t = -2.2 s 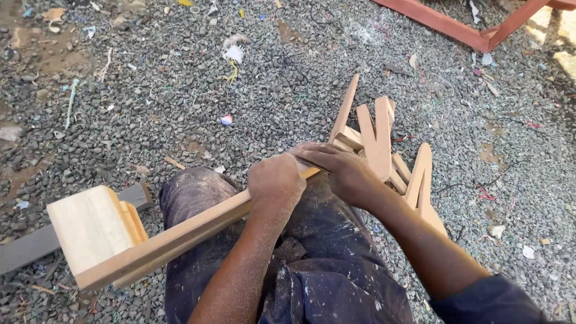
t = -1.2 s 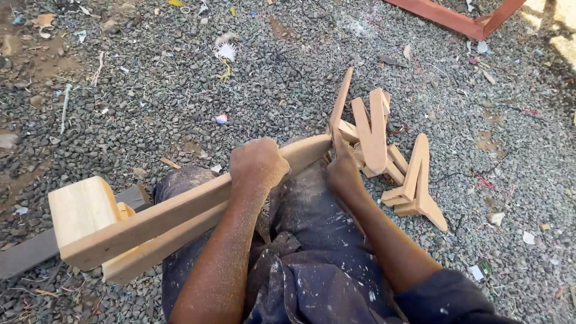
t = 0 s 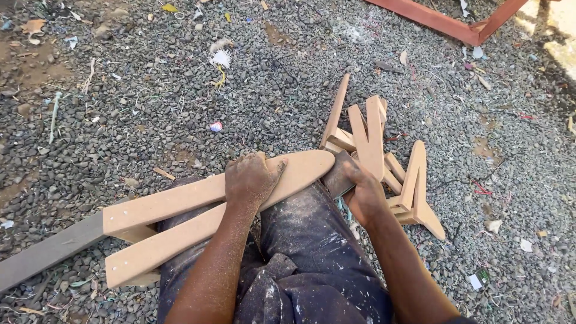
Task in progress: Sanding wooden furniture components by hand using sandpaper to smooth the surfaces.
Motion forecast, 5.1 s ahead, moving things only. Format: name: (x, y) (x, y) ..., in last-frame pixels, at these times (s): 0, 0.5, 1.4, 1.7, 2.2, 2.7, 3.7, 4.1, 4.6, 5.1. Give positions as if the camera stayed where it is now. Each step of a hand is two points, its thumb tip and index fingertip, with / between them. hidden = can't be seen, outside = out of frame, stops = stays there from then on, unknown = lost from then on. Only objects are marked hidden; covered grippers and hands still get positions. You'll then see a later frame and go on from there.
large V-shaped wooden furniture leg: (203, 192) (204, 193) (202, 194) (202, 195) (203, 191) (203, 192) (206, 191) (199, 193) (193, 210) (191, 213)
dark folded sandpaper: (339, 176) (338, 162) (336, 165) (341, 173) (342, 174) (338, 176) (336, 164) (324, 136) (320, 144) (325, 157)
left hand: (282, 162)/(266, 168) (283, 162)/(266, 170) (279, 164)/(263, 169) (276, 169)/(263, 170) (269, 167)/(264, 166) (276, 159)/(264, 166) (269, 161)/(262, 167) (284, 157)/(259, 158) (300, 173)/(273, 167) (294, 177)/(274, 179)
right hand: (349, 169)/(345, 155) (355, 148)/(340, 147) (349, 151)/(335, 150) (354, 156)/(342, 156) (357, 157)/(344, 157) (352, 161)/(340, 157) (347, 150)/(337, 146) (328, 150)/(318, 134) (342, 167)/(313, 144) (333, 188)/(318, 150)

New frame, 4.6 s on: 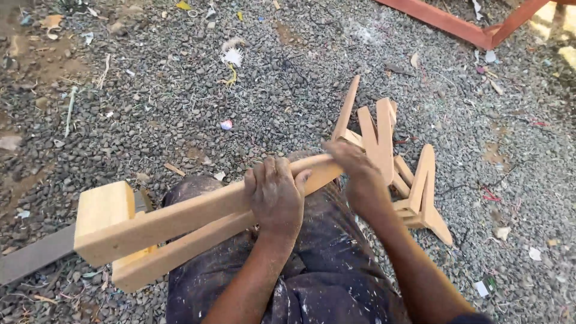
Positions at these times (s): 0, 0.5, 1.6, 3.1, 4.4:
large V-shaped wooden furniture leg: (205, 208) (203, 210) (208, 217) (207, 220) (207, 207)
dark folded sandpaper: (333, 147) (338, 160) (342, 149) (362, 176) (316, 158)
left hand: (312, 175)/(286, 169) (306, 179)/(286, 180) (295, 187)/(285, 184) (293, 190)/(287, 184) (284, 185)/(283, 183)
right hand: (355, 170)/(326, 146) (344, 192)/(331, 153) (363, 171)/(340, 147) (369, 186)/(356, 161) (332, 192)/(308, 157)

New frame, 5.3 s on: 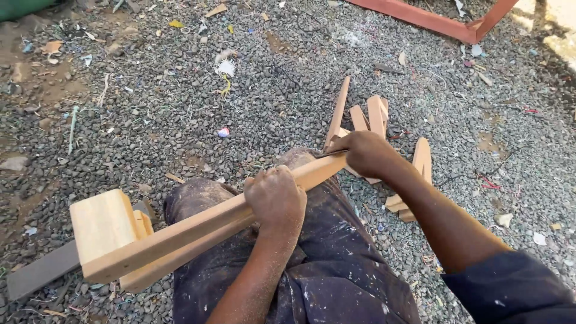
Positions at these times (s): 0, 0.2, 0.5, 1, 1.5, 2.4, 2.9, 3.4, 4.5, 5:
large V-shaped wooden furniture leg: (207, 221) (207, 221) (208, 219) (204, 213) (201, 213) (205, 213) (203, 216) (201, 212) (205, 209) (206, 212)
dark folded sandpaper: (335, 152) (319, 157) (331, 150) (348, 152) (318, 151) (318, 155) (322, 153) (330, 145) (299, 152) (336, 143)
left hand: (291, 187)/(280, 183) (292, 186)/(281, 180) (293, 184)/(282, 179) (293, 182)/(283, 178) (287, 179)/(280, 177) (284, 183)/(279, 179) (288, 184)/(280, 181) (287, 185)/(281, 179) (287, 179)/(277, 173) (290, 178)/(278, 170)
right hand: (355, 152)/(327, 152) (350, 155)/(306, 155) (351, 149)/(315, 154) (369, 161)/(347, 145) (348, 151)/(311, 148) (337, 161)/(313, 148) (338, 164)/(316, 158) (344, 156)/(323, 142) (320, 152)/(291, 147) (350, 138)/(331, 143)

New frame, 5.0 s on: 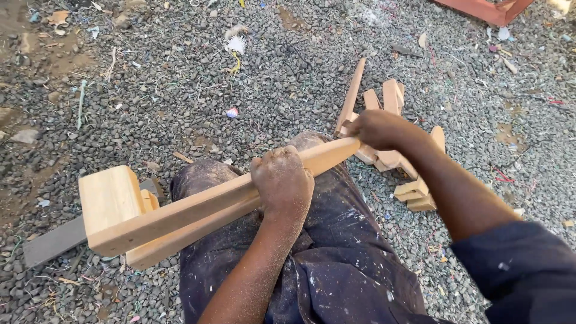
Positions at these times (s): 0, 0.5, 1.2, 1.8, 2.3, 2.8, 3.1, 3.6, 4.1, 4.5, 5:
large V-shaped wooden furniture leg: (216, 200) (212, 201) (213, 177) (217, 175) stops
dark folded sandpaper: (349, 135) (365, 153) (349, 147) (340, 132) (344, 122) (327, 117) (342, 134) (324, 130) (330, 129) (303, 135) (274, 142)
left hand: (301, 169)/(289, 161) (297, 169)/(289, 163) (288, 149)/(272, 155) (291, 145)/(272, 155) (315, 164)/(279, 139) (310, 179)/(284, 138) (313, 181)/(287, 137) (281, 128)/(262, 122) (244, 127)/(240, 123) (238, 128)/(239, 122) (242, 127)/(246, 125)
right hand: (365, 131)/(344, 135) (385, 144)/(363, 146) (341, 152)/(346, 136) (330, 128)/(340, 123) (332, 127)/(348, 116) (325, 116)/(323, 112) (348, 123)/(340, 122) (320, 138)/(320, 129) (326, 127)/(329, 131) (311, 147)/(296, 137) (282, 146)/(269, 141)

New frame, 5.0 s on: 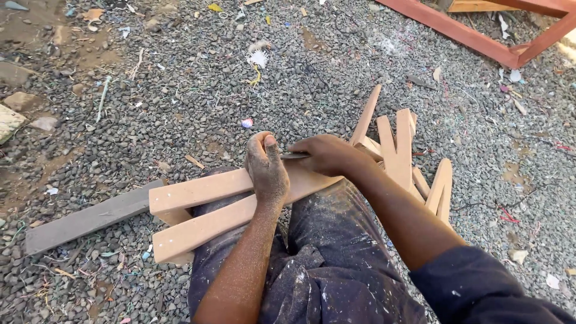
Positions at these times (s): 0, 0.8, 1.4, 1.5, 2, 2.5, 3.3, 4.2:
dark folded sandpaper: (295, 156) (290, 153) (284, 167) (322, 156) (331, 152) (339, 148) (285, 163) (383, 155)
left hand: (269, 138)/(270, 136) (263, 138)/(266, 135) (253, 142)/(261, 136) (255, 141)/(262, 135) (257, 140)/(266, 137) (289, 134)/(287, 149) (264, 134)/(268, 143) (314, 164)/(301, 152)
right hand: (303, 160)/(290, 154) (305, 154)/(291, 154) (296, 164)/(266, 156) (337, 156)/(316, 138) (287, 172)/(266, 164) (346, 152)/(332, 143) (283, 175)/(276, 159) (382, 158)/(381, 148)

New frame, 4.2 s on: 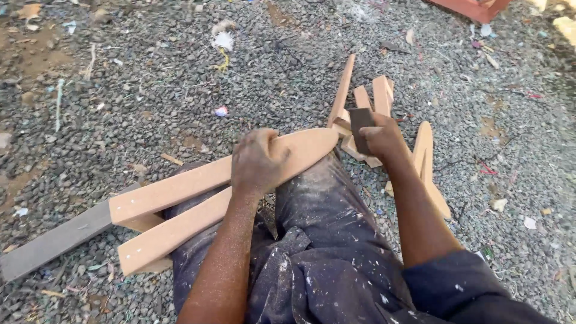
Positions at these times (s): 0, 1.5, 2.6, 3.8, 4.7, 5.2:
large V-shaped wooden furniture leg: (209, 176) (189, 191) (205, 173) (213, 175) (218, 197) (219, 202)
dark folded sandpaper: (362, 130) (319, 149) (329, 125) (346, 145) (347, 125) (336, 130)
left hand: (290, 147)/(275, 137) (287, 158)/(277, 143) (294, 165)/(280, 139) (304, 136)/(273, 139) (315, 154)/(291, 144) (306, 162)/(290, 136)
right hand: (361, 132)/(359, 122) (310, 159)/(319, 127) (336, 110)/(330, 116) (347, 145)/(344, 136) (355, 145)/(343, 118) (355, 135)/(328, 130)

